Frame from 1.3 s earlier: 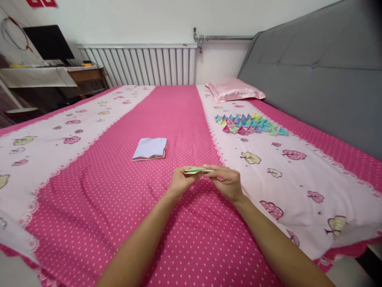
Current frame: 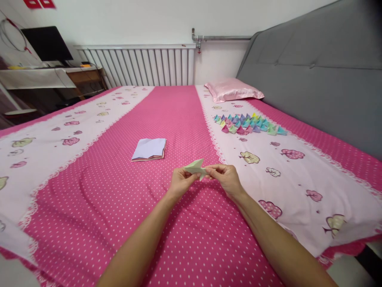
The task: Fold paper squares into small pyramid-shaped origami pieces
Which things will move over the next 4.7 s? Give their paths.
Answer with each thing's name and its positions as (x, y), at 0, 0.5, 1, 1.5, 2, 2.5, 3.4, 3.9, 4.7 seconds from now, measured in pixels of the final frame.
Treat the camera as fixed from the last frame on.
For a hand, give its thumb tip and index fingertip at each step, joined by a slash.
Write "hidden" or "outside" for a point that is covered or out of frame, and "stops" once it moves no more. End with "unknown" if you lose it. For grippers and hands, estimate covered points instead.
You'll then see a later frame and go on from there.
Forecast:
left hand: (203, 174)/(203, 171) (205, 173)/(203, 174) (201, 171)/(200, 175) (202, 173)/(200, 182) (202, 176)/(205, 173) (200, 172)/(203, 173) (207, 176)/(206, 172) (210, 181)/(210, 174) (207, 176)/(207, 173)

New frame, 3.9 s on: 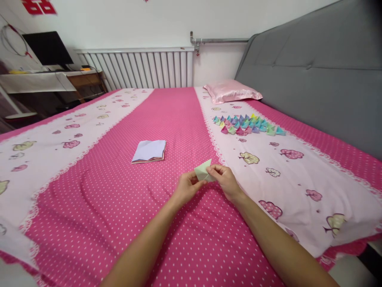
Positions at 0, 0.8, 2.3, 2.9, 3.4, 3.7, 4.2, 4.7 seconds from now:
light green folded origami paper: (204, 171) (200, 171) (201, 172) (201, 179) (202, 179) (203, 179) (203, 177) (203, 174)
left hand: (210, 182)/(210, 175) (207, 177)/(207, 174) (201, 173)/(199, 174) (200, 174)/(198, 173) (201, 174)/(197, 167) (201, 174)/(201, 173) (199, 175)/(201, 175) (197, 172)/(197, 172)
right hand: (207, 168)/(208, 175) (203, 175)/(200, 167) (204, 173)/(200, 167) (203, 174)/(198, 169) (203, 174)/(197, 173) (204, 174)/(198, 175) (204, 175)/(199, 176) (208, 171)/(204, 170)

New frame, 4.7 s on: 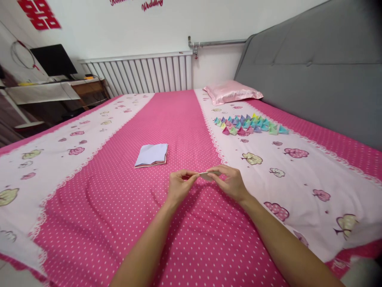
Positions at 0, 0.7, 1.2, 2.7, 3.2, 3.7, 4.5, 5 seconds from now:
light green folded origami paper: (206, 176) (201, 183) (201, 183) (206, 172) (198, 168) (199, 172) (203, 175) (210, 182)
left hand: (200, 175)/(199, 175) (203, 181)/(203, 183) (202, 182)/(203, 184) (212, 182)/(209, 173) (198, 170)/(199, 172) (197, 171)/(199, 175) (200, 174)/(202, 178) (208, 179)/(210, 180)
right hand: (210, 174)/(207, 172) (206, 179)/(205, 180) (206, 180)/(205, 183) (212, 169)/(213, 170) (207, 174)/(204, 171) (205, 179)/(200, 175) (205, 178)/(203, 168) (207, 179)/(202, 177)

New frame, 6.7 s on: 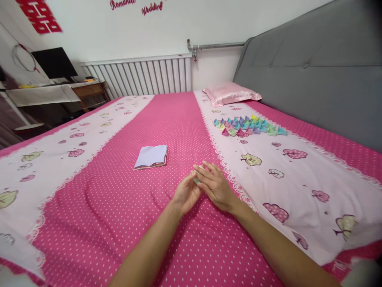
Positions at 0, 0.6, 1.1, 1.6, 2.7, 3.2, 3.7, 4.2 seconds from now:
light green folded origami paper: (196, 180) (203, 180) (202, 182) (206, 182) (204, 181) (206, 180) (203, 180) (204, 183)
left hand: (197, 173)/(202, 169) (210, 179)/(215, 178) (213, 184)/(213, 187) (216, 189)/(216, 185) (204, 179)/(205, 178) (207, 180)/(207, 180) (201, 175)/(200, 176) (204, 177)/(202, 176)
right hand: (200, 184)/(191, 173) (207, 175)/(204, 168) (207, 175)/(206, 179) (208, 172)/(207, 177) (207, 178)/(204, 178) (210, 178)/(205, 178) (208, 178)/(206, 174) (204, 184)/(204, 183)

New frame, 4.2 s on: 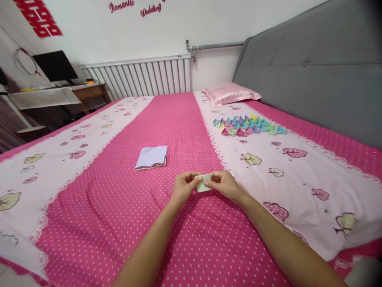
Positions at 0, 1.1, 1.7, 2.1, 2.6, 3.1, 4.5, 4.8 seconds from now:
left hand: (204, 177)/(202, 176) (198, 184)/(198, 179) (197, 190)/(203, 188) (200, 186)/(204, 187) (199, 183)/(199, 188) (199, 189)/(201, 189) (202, 183)/(199, 193) (199, 182)/(198, 189)
right hand: (204, 183)/(204, 182) (208, 184)/(207, 178) (210, 189)/(205, 185) (210, 191)/(206, 184) (209, 191)/(206, 185) (209, 185)/(206, 188) (207, 182)/(205, 184) (207, 181)/(206, 181)

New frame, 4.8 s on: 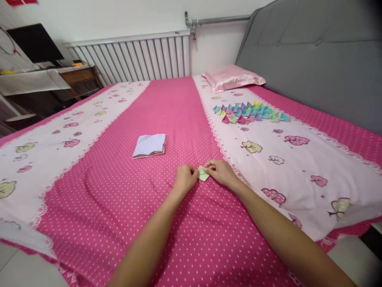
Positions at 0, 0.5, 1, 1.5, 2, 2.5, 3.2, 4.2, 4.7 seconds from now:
light green folded origami paper: (203, 174) (202, 174) (203, 174) (203, 174) (204, 175) (202, 165) stops
left hand: (197, 170)/(196, 177) (197, 171)/(195, 174) (197, 173)/(200, 173) (196, 175)/(200, 174) (193, 176)/(201, 174) (201, 168)/(201, 169) (201, 168)/(203, 165) stops
right hand: (205, 169)/(204, 170) (205, 169)/(204, 169) (206, 171)/(203, 170) (207, 174)/(203, 170) (214, 176)/(201, 169) (205, 167)/(202, 168) (208, 166)/(204, 164) (204, 167)/(203, 166) (208, 165)/(204, 164)

